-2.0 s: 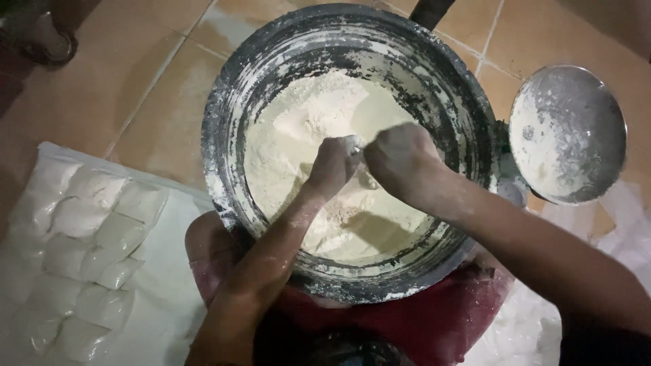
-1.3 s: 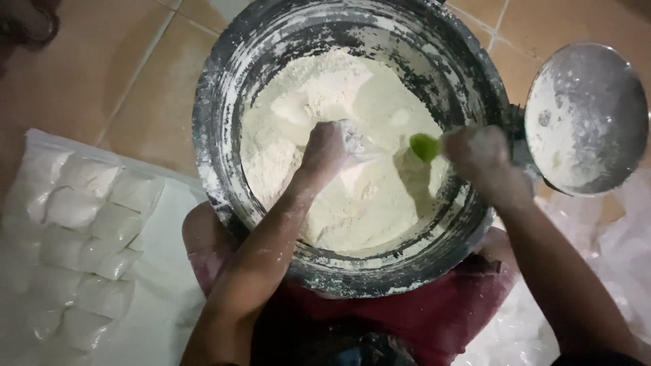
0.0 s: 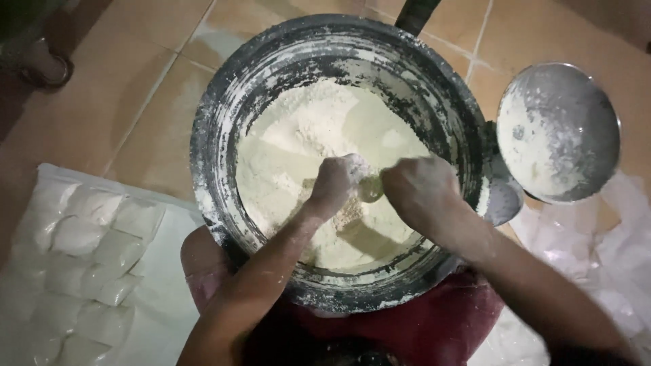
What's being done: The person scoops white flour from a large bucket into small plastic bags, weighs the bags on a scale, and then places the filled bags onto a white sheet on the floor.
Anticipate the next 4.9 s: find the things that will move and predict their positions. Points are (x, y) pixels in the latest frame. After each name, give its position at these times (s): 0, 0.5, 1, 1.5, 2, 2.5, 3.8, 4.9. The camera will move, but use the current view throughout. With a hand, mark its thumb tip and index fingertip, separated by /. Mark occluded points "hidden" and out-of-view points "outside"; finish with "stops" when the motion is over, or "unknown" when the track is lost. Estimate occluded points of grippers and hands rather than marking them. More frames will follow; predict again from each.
green plastic scoop: (373, 186) (376, 186) (378, 186) (378, 186) (378, 186) (378, 186) (386, 186) outside
small clear plastic bag: (359, 177) (356, 176) (353, 166) (377, 157) (591, 103) (546, 128) (567, 129) (567, 129)
left hand: (366, 174)/(360, 173) (365, 162)/(368, 165) (351, 162)/(349, 165) (380, 135)/(373, 137) outside (592, 93)/(582, 88) (344, 135)/(339, 125) (569, 77)/(587, 49)
right hand: (395, 183)/(403, 193) (373, 158)/(377, 164) (373, 190)/(378, 171) (413, 169)/(417, 171) outside (624, 134)/(626, 122) (409, 184)/(405, 171) outside

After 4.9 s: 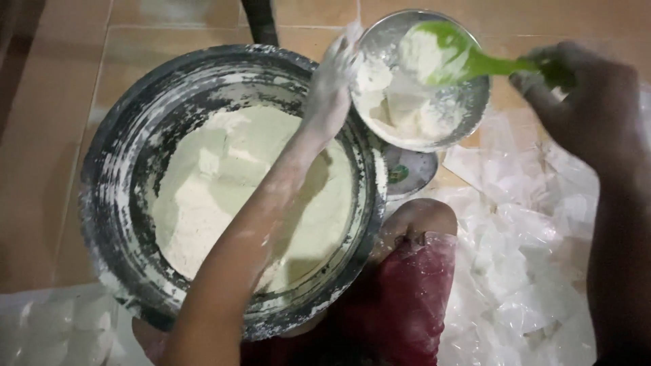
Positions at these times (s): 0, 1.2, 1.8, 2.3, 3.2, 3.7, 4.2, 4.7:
green plastic scoop: (473, 61) (301, 211) (320, 189) stops
small clear plastic bag: (405, 94) (419, 86) (409, 85) (262, 134) outside outside hidden hidden
left hand: (352, 63)/(358, 32) (407, 46)/(410, 6) (400, 46)/(398, 41) (218, 172)/(246, 155) outside outside outside (323, 310)/(318, 294)
right hand: (523, 83)/(536, 62) (341, 210)/(348, 190) (437, 91)/(452, 93) (259, 126)/(276, 121) outside outside outside (467, 313)/(463, 298)

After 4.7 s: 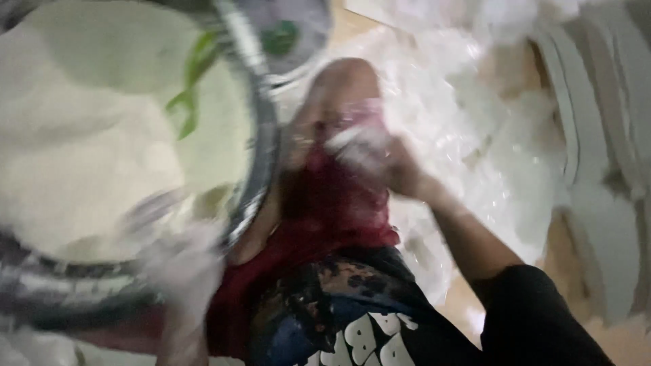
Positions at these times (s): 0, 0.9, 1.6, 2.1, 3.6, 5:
green plastic scoop: (192, 83) (192, 83) (192, 83) hidden (207, 151) (172, 184)
small clear plastic bag: hidden (452, 171) (363, 152) (37, 193) outside (97, 209)
left hand: (197, 225)/(173, 210) (450, 158)/(451, 149) (334, 166)/(327, 123) (15, 230)/(8, 222) outside (92, 207)/(93, 201)
right hand: (350, 162)/(340, 148) (462, 161)/(464, 159) (368, 107)/(362, 111) (49, 204)/(33, 163) (200, 150)/(212, 141) (172, 198)/(167, 182)

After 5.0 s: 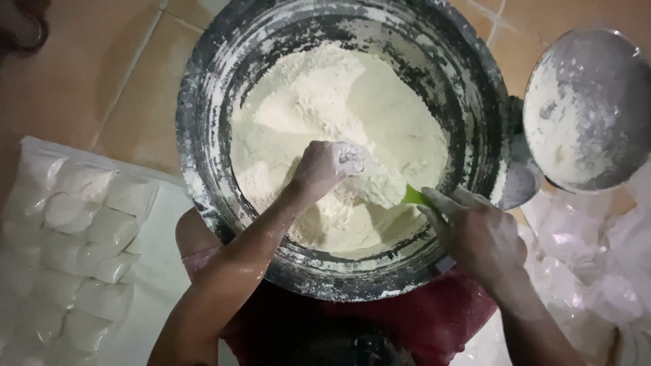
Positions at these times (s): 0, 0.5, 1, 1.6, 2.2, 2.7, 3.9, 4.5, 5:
green plastic scoop: (408, 194) (403, 178) (396, 160) (359, 208) (392, 172) hidden (386, 178) stops
small clear plastic bag: (356, 168) (346, 162) (354, 156) (352, 151) (346, 162) (349, 156) (391, 144) outside (595, 77)
left hand: (358, 165)/(357, 161) (358, 165)/(344, 168) (355, 152)/(356, 151) (342, 148)/(339, 157) (347, 154)/(352, 150) (343, 147)/(349, 152) (396, 114)/(375, 133) outside (610, 30)/(587, 16)
right hand: (428, 211)/(427, 197) (383, 168)/(384, 178) (423, 153)/(438, 167) (375, 219)/(385, 218) (406, 183)/(412, 182) (381, 160)/(389, 173) (415, 150)/(427, 157) outside (650, 86)/outside

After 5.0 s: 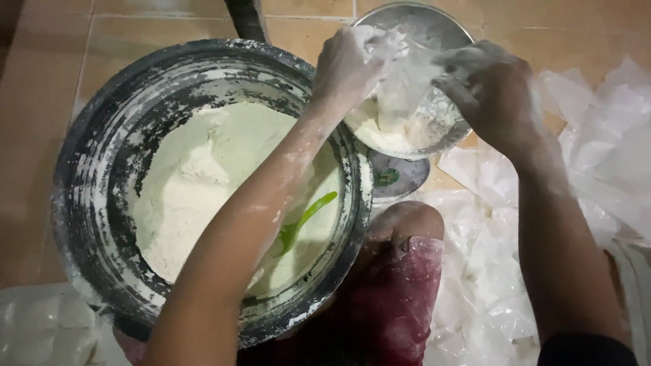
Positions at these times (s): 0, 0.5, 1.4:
green plastic scoop: (302, 220) (310, 218) (325, 188)
small clear plastic bag: (404, 86) (421, 90) (421, 90)
left hand: (392, 47)/(378, 37) (240, 167)/(241, 161) (248, 167)/(247, 151)
right hand: (441, 83)/(441, 67) (343, 198)/(344, 194) (380, 185)/(381, 178)

